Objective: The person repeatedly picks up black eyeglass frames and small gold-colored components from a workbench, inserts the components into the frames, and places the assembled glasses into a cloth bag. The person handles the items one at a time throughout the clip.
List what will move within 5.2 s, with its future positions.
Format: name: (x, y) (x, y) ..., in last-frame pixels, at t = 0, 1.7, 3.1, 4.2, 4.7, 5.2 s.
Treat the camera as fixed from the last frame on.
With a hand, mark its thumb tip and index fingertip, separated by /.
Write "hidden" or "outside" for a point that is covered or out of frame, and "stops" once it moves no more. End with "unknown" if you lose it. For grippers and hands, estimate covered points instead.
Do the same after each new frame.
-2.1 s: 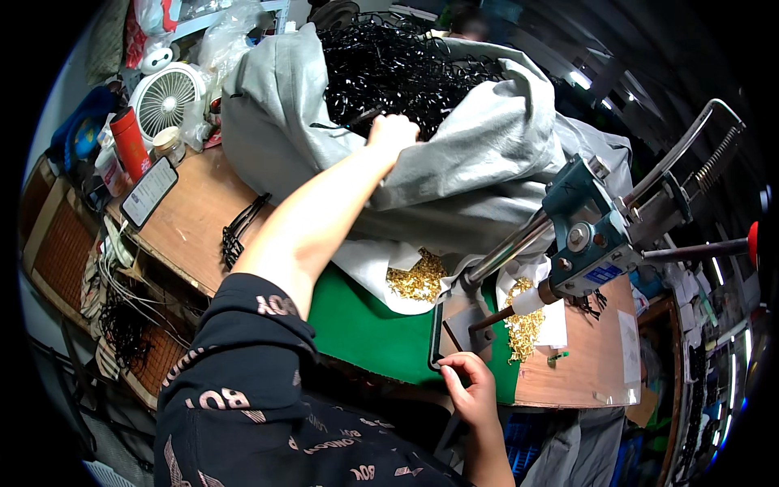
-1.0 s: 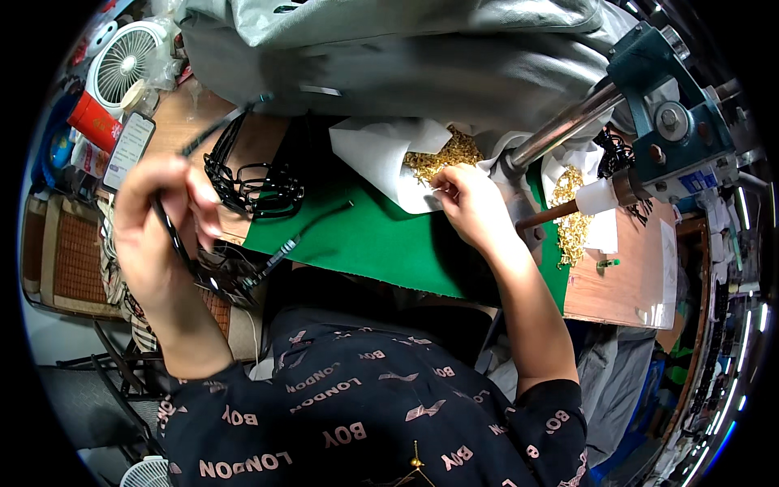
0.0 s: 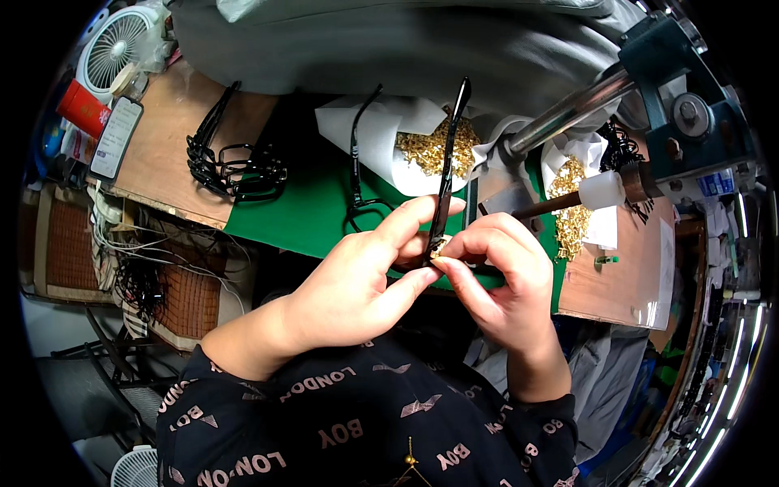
black eyeglass frame: (408, 225) (598, 173) (452, 248) (437, 237) (466, 253) (574, 183)
small gold component: hidden hidden (513, 273) (494, 263) hidden hidden
left hand: (426, 276)/(450, 203) (607, 206)/(607, 162) (488, 286)/(506, 254) (472, 278)/(492, 230) (481, 306)/(521, 232) (607, 221)/(607, 167)

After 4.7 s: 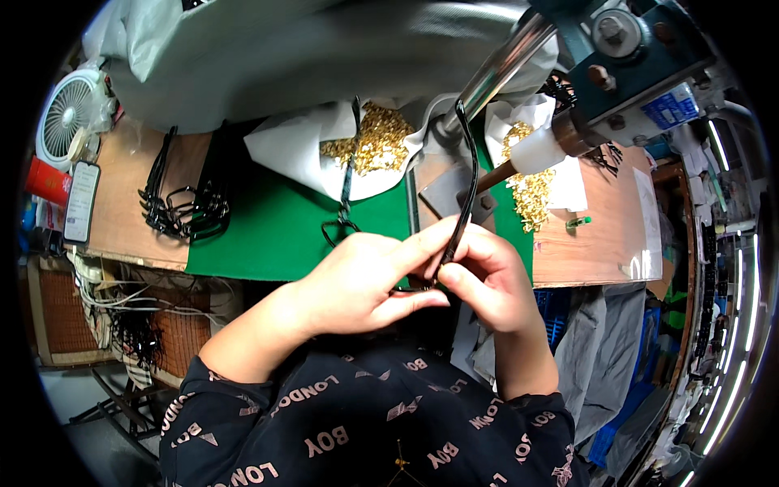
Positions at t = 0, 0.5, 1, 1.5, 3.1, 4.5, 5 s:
black eyeglass frame: (402, 250) (508, 150) (460, 207) (192, 216) hidden hidden hidden
black eyeglass frame: hidden hidden hidden hidden hidden (225, 236) (157, 209)
left hand: (432, 300)/(457, 215) (555, 182)/(545, 124) (439, 228)/(453, 147) (204, 234)/(191, 183) unknown

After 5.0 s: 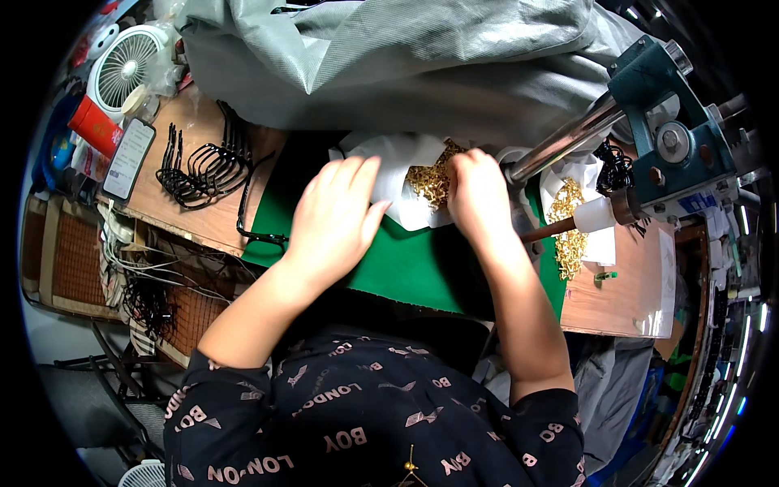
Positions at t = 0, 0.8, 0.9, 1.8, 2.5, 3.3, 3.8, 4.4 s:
white paper sheet: (399, 177) (417, 192) (418, 193) (474, 134) (488, 111) (106, 276) hidden hidden
left hand: (385, 205)/(375, 160) (419, 145)/(413, 121) (414, 140)/(414, 129) (430, 81)/(428, 65) (454, 72)/(466, 51) (103, 291)/(106, 259) (214, 226)/(217, 222) (249, 286)/(244, 271)
right hand: (459, 177)/(458, 172) (468, 134)/(473, 122) (461, 132)/(467, 123) (492, 113)/(493, 108) (528, 121)/(526, 109) (498, 185)/(485, 155) (457, 247)/(449, 223) (401, 248)/(413, 235)

